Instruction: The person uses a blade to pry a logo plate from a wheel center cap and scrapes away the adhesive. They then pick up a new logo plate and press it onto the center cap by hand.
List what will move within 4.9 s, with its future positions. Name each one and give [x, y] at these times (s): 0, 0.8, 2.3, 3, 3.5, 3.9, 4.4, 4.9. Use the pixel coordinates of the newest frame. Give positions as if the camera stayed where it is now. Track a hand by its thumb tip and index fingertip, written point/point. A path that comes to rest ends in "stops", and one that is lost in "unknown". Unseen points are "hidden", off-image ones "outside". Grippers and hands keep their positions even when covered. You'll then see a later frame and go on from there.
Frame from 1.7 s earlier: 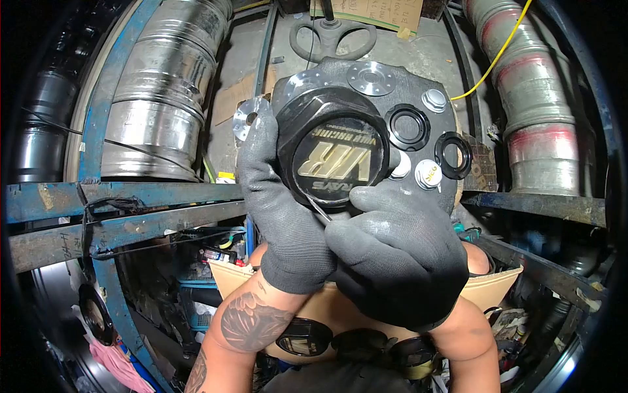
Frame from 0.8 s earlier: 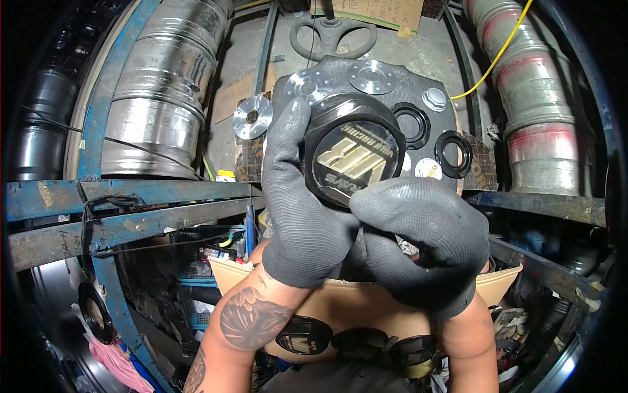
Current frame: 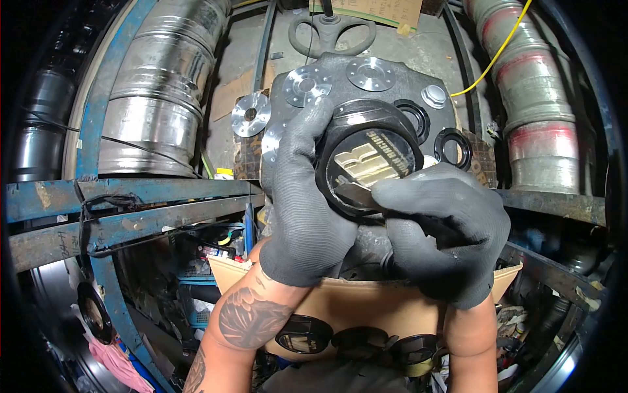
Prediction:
black hexagonal wheel center cap with logo: [369, 157] [365, 160] [366, 166] [373, 168] [370, 169] [369, 170] [373, 172] [373, 174]
left hand: [330, 120]/[347, 104] [373, 157]/[340, 105] [323, 115]/[367, 114] [332, 124]/[379, 118] [327, 122]/[377, 122] [326, 126]/[374, 123] [327, 125]/[375, 124] [335, 139]/[372, 126]

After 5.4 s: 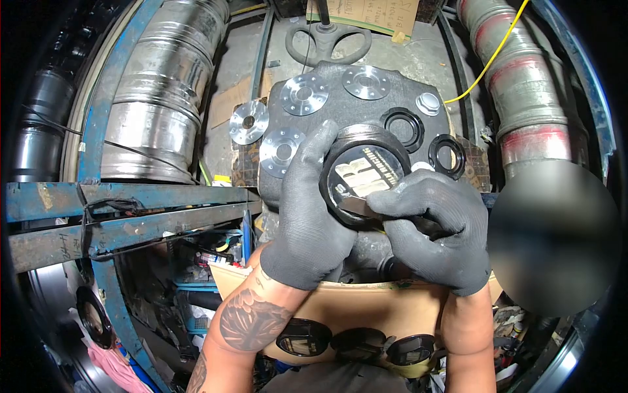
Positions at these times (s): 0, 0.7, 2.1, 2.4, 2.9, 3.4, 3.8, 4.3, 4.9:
black hexagonal wheel center cap with logo: [365, 175] [358, 169] [380, 162] [383, 169] [373, 157] [383, 159] [384, 161] [385, 198] [406, 225]
flat metal utility blade: [365, 208] [357, 207] [391, 211] [397, 216] [394, 212] [398, 209] [417, 207] [445, 213] [491, 224]
left hand: [322, 131]/[364, 127] [303, 126]/[349, 121] [350, 162]/[347, 116] [363, 161]/[356, 125] [366, 149]/[352, 101] [384, 152]/[374, 104] [394, 169]/[379, 96] [319, 144]/[398, 131] [352, 165]/[444, 149]
right hand: [398, 219]/[383, 204] [392, 218]/[376, 200] [380, 217]/[390, 207] [386, 221]/[393, 216] [381, 219]/[382, 199] [387, 217]/[386, 200] [403, 208]/[405, 199] [436, 200]/[435, 202] [506, 249]/[508, 175]

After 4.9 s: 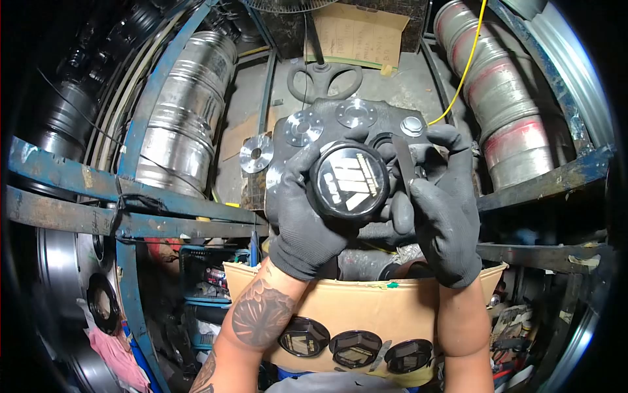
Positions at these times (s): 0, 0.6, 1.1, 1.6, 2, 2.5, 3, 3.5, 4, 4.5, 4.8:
black hexagonal wheel center cap with logo: [348, 181] [295, 189] [297, 174] [305, 175] [313, 176] [312, 169] [305, 168] [306, 167] [319, 177] stops
flat metal utility blade: [404, 167] [366, 178] [335, 188] [330, 185] [303, 200] [328, 205] [332, 197] [338, 197] [332, 195] [334, 191] [333, 188]
left hand: [309, 145]/[365, 130] [251, 162]/[303, 133] [273, 147]/[317, 130] [274, 150]/[313, 136] [271, 159]/[308, 142] [259, 161]/[292, 137] [266, 151]/[303, 130] [269, 156]/[297, 133] [305, 160]/[301, 145] [309, 168]/[302, 148] [314, 172]/[305, 151]
right hand: [419, 179]/[414, 135] [381, 161]/[372, 112] [325, 199]/[322, 171] [320, 200]/[319, 173] [323, 216]/[321, 194] [322, 218]/[320, 194] [322, 208]/[320, 184] [328, 211]/[325, 189] [336, 207]/[332, 189] [328, 202]/[327, 184] [327, 195]/[329, 182]

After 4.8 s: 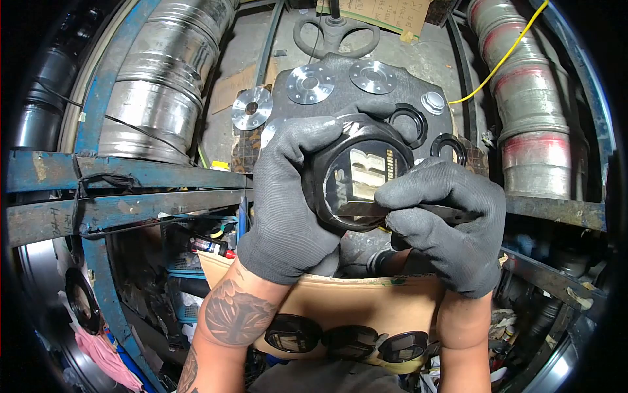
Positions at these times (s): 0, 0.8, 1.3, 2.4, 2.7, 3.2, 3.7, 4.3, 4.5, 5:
black hexagonal wheel center cap with logo: [359, 173] [358, 172] [356, 176] [366, 168] [374, 167] [371, 175] [367, 174] [366, 178] [363, 177] [356, 173]
flat metal utility blade: [402, 210] [405, 211] [398, 208] [420, 205] [430, 193] [415, 223] [405, 219] [400, 218] [399, 217] [386, 219]
left hand: [358, 164]/[339, 126] [362, 181]/[341, 125] [369, 198]/[339, 130] [299, 129]/[369, 101] [298, 110]/[388, 95] [325, 110]/[397, 112] [312, 107]/[390, 103] [324, 113]/[401, 108] [320, 113]/[400, 113] [322, 107]/[386, 112]
right hand: [397, 224]/[391, 193] [400, 225]/[395, 196] [388, 221]/[386, 190] [407, 206]/[405, 180] [434, 198]/[430, 166] [402, 226]/[403, 194] [394, 228]/[394, 194] [398, 229]/[394, 202] [392, 231]/[388, 202] [382, 233]/[381, 207]

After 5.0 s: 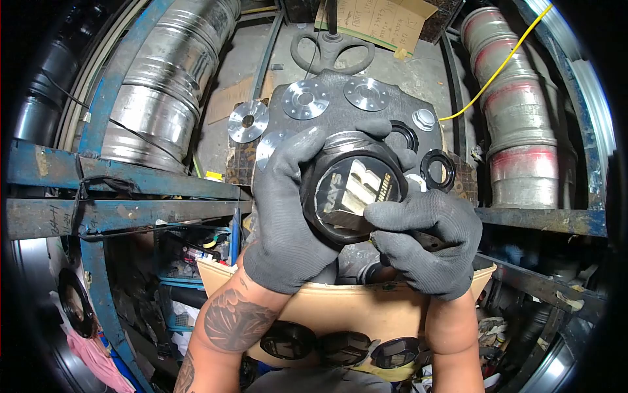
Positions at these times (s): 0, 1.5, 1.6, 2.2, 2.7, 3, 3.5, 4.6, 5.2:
black hexagonal wheel center cap with logo: [354, 188] [348, 185] [348, 185] [408, 202] [401, 188] [420, 219] [431, 253] [447, 203] [429, 180]
left hand: [328, 129]/[381, 133] [301, 126]/[374, 126] [301, 126]/[373, 124] [401, 183]/[406, 142] outside outside outside [434, 160]/[461, 139] [377, 136]/[440, 125]
right hand: [377, 241]/[376, 218] [367, 236]/[367, 210] [369, 236]/[369, 210] [451, 155]/[422, 124] [449, 148]/[429, 126] [467, 168]/[441, 162] [450, 206]/[431, 207] [497, 172]/[480, 148] [469, 204]/[515, 146]

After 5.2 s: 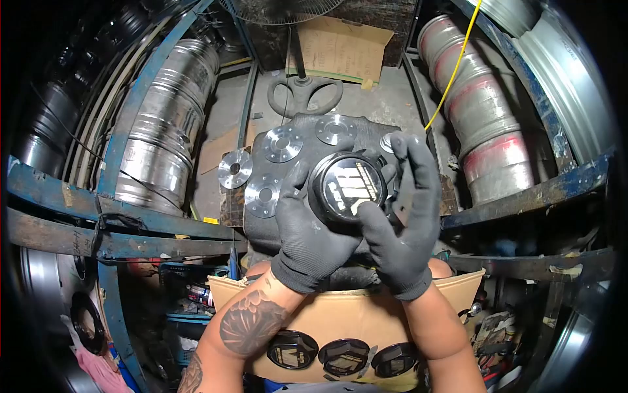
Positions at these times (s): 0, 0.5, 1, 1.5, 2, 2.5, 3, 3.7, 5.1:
black hexagonal wheel center cap with logo: [347, 188] [320, 189] [323, 194] [324, 202] [317, 201] [315, 203] [313, 205] [307, 204] [306, 207]
flat metal utility blade: hidden [382, 198] [381, 223] [369, 207] [346, 218] [342, 221] [339, 224] [336, 223] [332, 227]
left hand: [299, 164]/[350, 145] [281, 159]/[332, 139] [285, 154]/[347, 149] [287, 160]/[338, 153] [272, 164]/[327, 156] [270, 167]/[324, 158] [268, 165]/[325, 157] [264, 162]/[328, 155] [266, 170]/[314, 160]
right hand: [371, 197]/[407, 141] [397, 230]/[374, 193] [357, 226]/[344, 207] [372, 213]/[363, 185] [347, 224]/[339, 199] [342, 227]/[335, 205] [341, 230]/[331, 211] [336, 229]/[328, 208] [331, 231]/[324, 214]

